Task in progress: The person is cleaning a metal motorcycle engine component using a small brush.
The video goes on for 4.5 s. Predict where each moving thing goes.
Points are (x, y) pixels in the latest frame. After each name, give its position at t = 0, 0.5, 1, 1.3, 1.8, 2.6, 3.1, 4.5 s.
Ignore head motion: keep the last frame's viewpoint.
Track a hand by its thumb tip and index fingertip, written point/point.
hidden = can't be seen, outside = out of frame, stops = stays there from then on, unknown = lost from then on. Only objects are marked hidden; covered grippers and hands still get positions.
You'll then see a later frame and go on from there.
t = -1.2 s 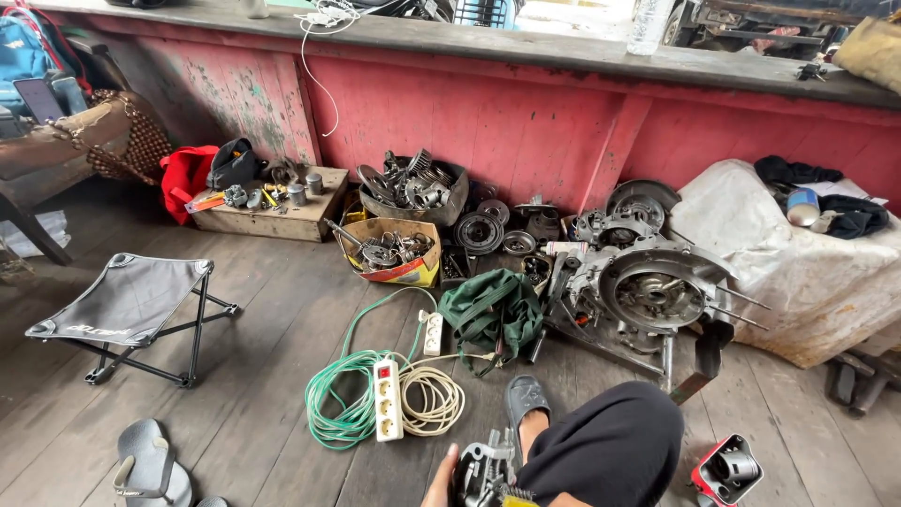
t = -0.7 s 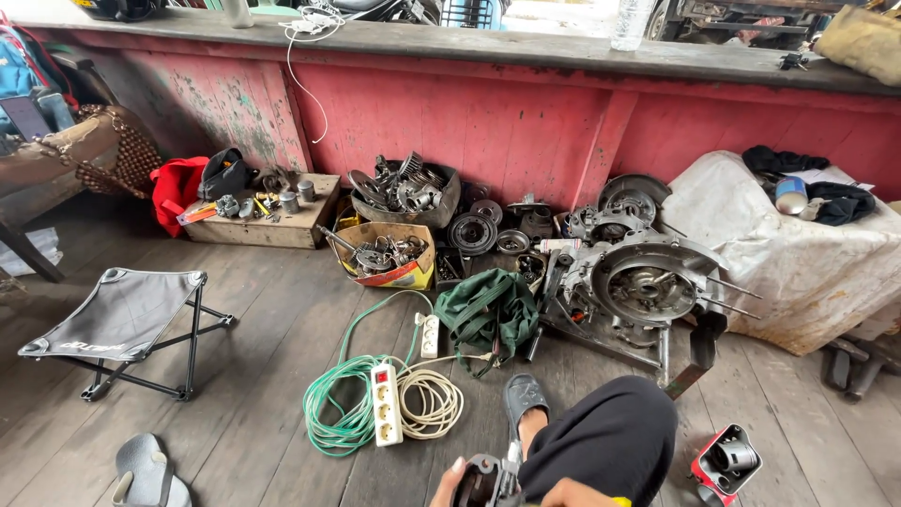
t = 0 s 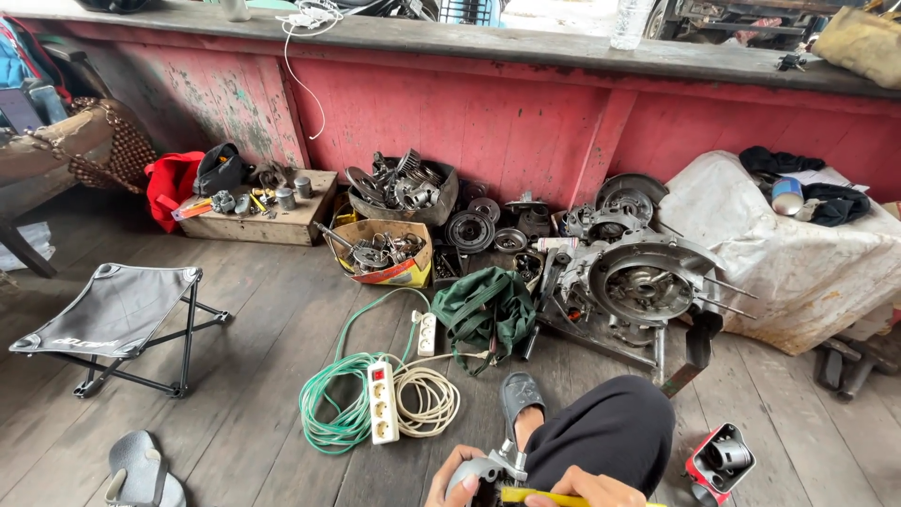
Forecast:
silver metal engine component: (487, 479) (493, 486) (491, 481) (490, 485) (486, 492) (492, 496) (494, 501) (526, 456)
small yellow-handled brush: (552, 499) (549, 503) (514, 506) (551, 494) (559, 495) (566, 490) (602, 495) (605, 476)
left hand: (471, 479)/(483, 460) (473, 475)/(488, 464) (472, 478)/(485, 458) (487, 492)/(497, 451) (495, 504)/(500, 469) outside/(509, 472) (491, 503)/(506, 486) (514, 454)/(520, 442)
right hand: (536, 500)/outside (530, 496)/outside outside (538, 487)/outside (550, 496)/outside (577, 498)/(573, 491) (573, 481)/(585, 495) (576, 469)/(596, 483)

